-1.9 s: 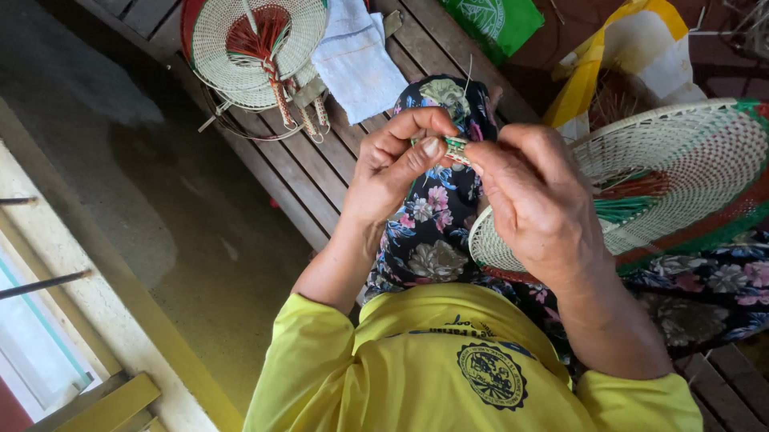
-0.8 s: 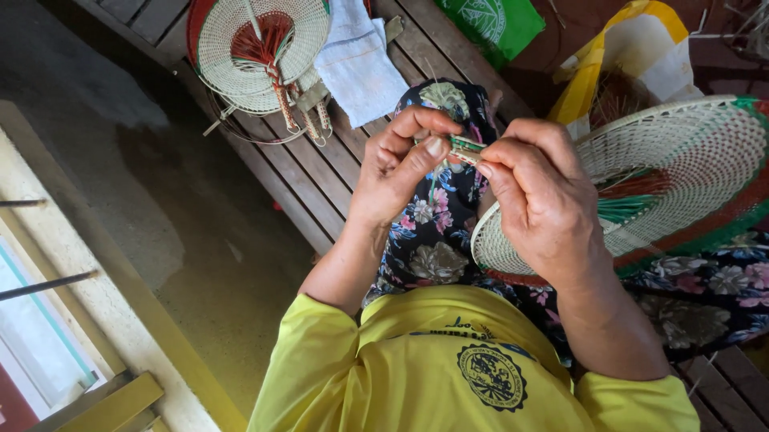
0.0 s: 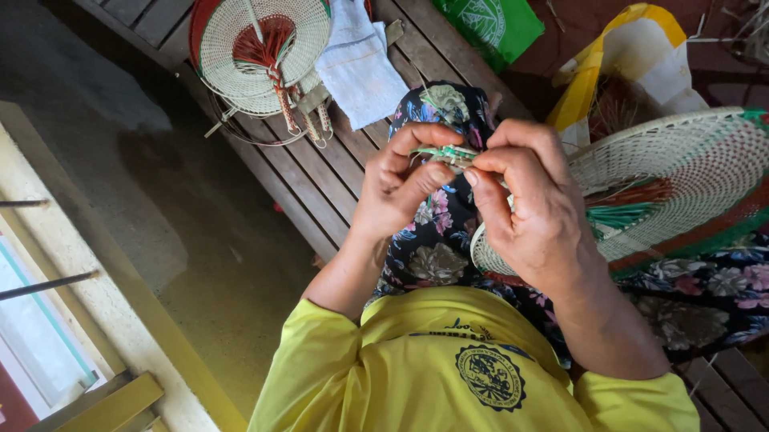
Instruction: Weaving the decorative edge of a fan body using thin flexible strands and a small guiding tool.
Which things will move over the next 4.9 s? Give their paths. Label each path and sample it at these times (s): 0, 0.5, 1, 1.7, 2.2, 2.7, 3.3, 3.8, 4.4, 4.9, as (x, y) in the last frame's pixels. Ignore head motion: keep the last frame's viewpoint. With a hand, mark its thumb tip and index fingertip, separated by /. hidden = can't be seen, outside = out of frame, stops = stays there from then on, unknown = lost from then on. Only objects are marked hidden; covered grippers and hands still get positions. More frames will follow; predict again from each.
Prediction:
woven fan with red and green strands: (637, 199) (623, 199) (624, 199) (619, 192) (617, 186) (620, 186) (617, 186) (561, 157) (518, 130) (506, 124)
left hand: (448, 169)/(453, 140) (411, 155)/(412, 140) (429, 170)/(428, 156) (416, 163)/(422, 155) (419, 164)/(425, 150) (416, 160)/(421, 155) (413, 162)/(418, 154) (384, 147)/(388, 141) (376, 147)/(377, 137) (371, 148)/(373, 140)
right hand: (476, 169)/(481, 160) (460, 167)/(469, 156) (458, 168)/(454, 151) (456, 163)/(464, 156) (456, 157)/(468, 157) (454, 155)/(468, 161) (448, 161)/(465, 166) (411, 138)/(430, 155) (399, 131)/(415, 147) (394, 132)/(414, 150)

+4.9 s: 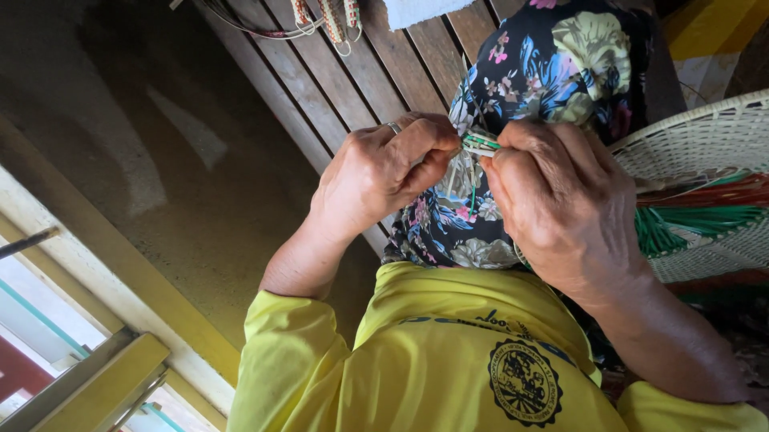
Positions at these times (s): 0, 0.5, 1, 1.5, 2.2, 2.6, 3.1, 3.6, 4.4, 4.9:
woven fan with red and green strands: (703, 204) (688, 204) (692, 209) (695, 207) (689, 208) (688, 210) (685, 209) (686, 208) (692, 205) (694, 207)
left hand: (441, 149)/(449, 141) (441, 162)/(444, 151) (437, 163)/(440, 162) (441, 171)/(450, 164) (460, 169)/(457, 156) (445, 179)/(446, 166) (447, 168)/(453, 160) (446, 163)/(447, 163) (432, 168)/(439, 161) (429, 167)/(436, 169)
right hand: (489, 145)/(516, 186) (480, 154)/(508, 189) (477, 166)/(509, 197) (481, 166)/(510, 197) (476, 165)/(500, 162) (481, 169)/(496, 167) (477, 176)/(493, 170) (479, 171)/(493, 170) (482, 170)/(491, 170) (484, 166)/(491, 170)

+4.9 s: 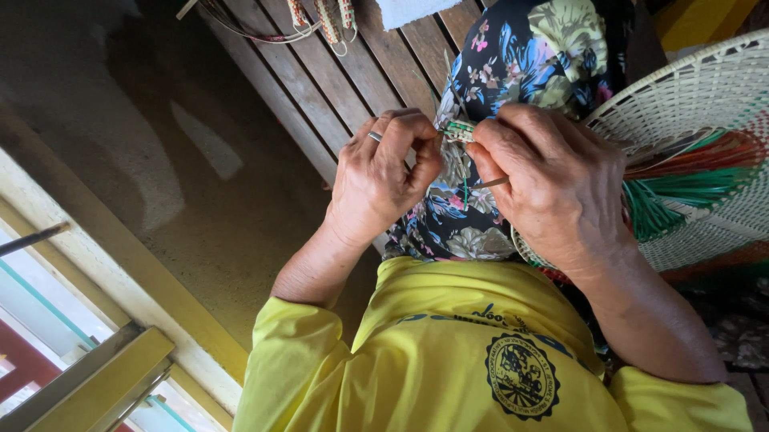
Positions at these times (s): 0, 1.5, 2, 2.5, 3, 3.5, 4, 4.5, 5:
woven fan with red and green strands: (685, 168) (694, 171) (685, 165) (676, 171) (664, 166) (661, 168) (659, 164) stops
small pointed guiding tool with wooden handle: (496, 181) hidden hidden hidden hidden (493, 144) (500, 142) stops
left hand: (419, 136)/(425, 136) (442, 128)/(442, 124) (442, 128)/(439, 121) (444, 126)/(444, 118) (423, 137)/(426, 131) (425, 141)/(428, 133) (421, 140)/(428, 134) (420, 139)/(427, 131) (423, 141)/(433, 128)
right hand: (474, 132)/(480, 136) (490, 141)/(498, 134) (504, 129)/(483, 131) (471, 129)/(473, 128) (459, 142)/(468, 132) (480, 135)/(448, 132) (463, 142)/(448, 133) (478, 137)/(449, 136) (461, 140)/(456, 134)

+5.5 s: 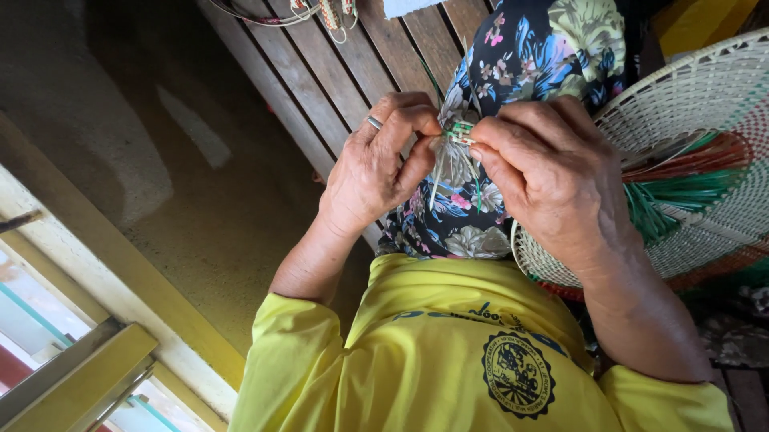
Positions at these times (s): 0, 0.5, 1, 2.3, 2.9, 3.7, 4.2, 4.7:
woven fan with red and green strands: (681, 168) (681, 174) (683, 172) (600, 339) (687, 231) (687, 186) (695, 178) (696, 188)
left hand: (428, 134)/(435, 125) (434, 137)/(440, 124) (438, 136)/(442, 122) (600, 208)/(610, 203) (520, 154)/(528, 140) (451, 153)/(448, 140) (455, 140)/(451, 136) (454, 138)/(449, 125)
right hand: (474, 139)/(476, 136) (490, 136)/(461, 135) (471, 139)/(476, 126) (622, 214)/(609, 214) (548, 146)/(552, 149) (471, 147)/(488, 138) (495, 141)/(500, 139) (511, 135)/(501, 151)

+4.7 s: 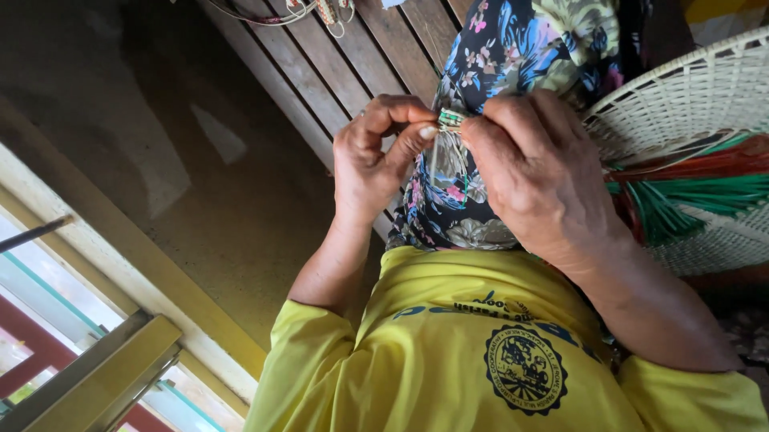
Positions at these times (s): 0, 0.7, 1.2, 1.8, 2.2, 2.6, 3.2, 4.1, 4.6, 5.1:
woven fan with red and green strands: (691, 174) (676, 170) (675, 166) (676, 165) (675, 163) (674, 164) (675, 174) (675, 178) (674, 173) (674, 171)
left hand: (434, 129)/(428, 116) (428, 134)/(430, 124) (431, 131)/(427, 123) (428, 127)/(427, 123) (424, 126)/(431, 121) (425, 126)/(432, 116) (432, 128)/(436, 117) (446, 130)/(437, 114) (437, 122)/(437, 112) (437, 113)/(440, 113)
right hand: (487, 124)/(478, 142) (472, 128)/(450, 120) (491, 122)/(475, 140) (484, 117)/(475, 132) (487, 116)/(477, 133) (490, 114)/(477, 134) (487, 116)/(472, 121) (479, 104)/(481, 125) stops

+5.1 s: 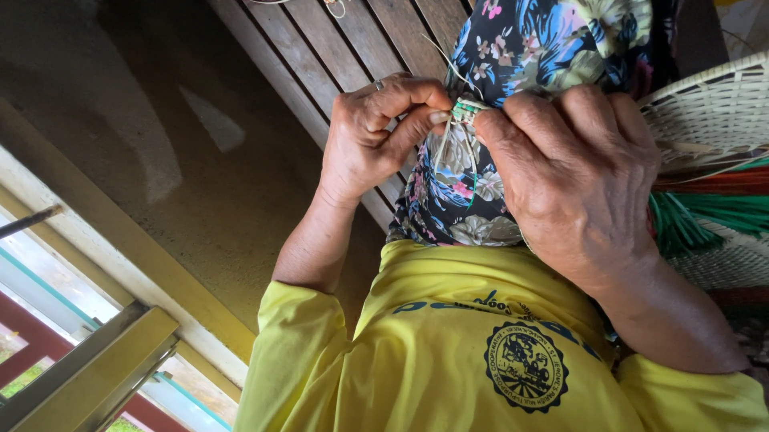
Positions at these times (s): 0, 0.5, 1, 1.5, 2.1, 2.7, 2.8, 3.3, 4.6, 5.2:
woven fan with red and green strands: (709, 185) (713, 181) (706, 190) (712, 191) (722, 184) (635, 239) (636, 237) (638, 222) (644, 221) (650, 221)
small pointed guiding tool with wooden handle: hidden hidden hidden (672, 105) (672, 20) hidden hidden hidden hidden hidden
left hand: (445, 109)/(448, 109) (446, 116)/(445, 108) (445, 116)/(443, 107) (447, 117)/(448, 109) (451, 115)/(455, 107) (464, 125)/(468, 115) (468, 128)/(472, 118) (484, 138)/(472, 113) (487, 136)/(474, 122) (477, 128)/(465, 116)
right hand: (490, 102)/(489, 126) (502, 109)/(490, 118) (507, 103)/(495, 124) (506, 111)/(499, 124) (500, 102)/(517, 137) (511, 103)/(538, 136) (505, 99)/(543, 131) (512, 105)/(548, 114) (523, 98)/(534, 128) (517, 89)/(534, 117)

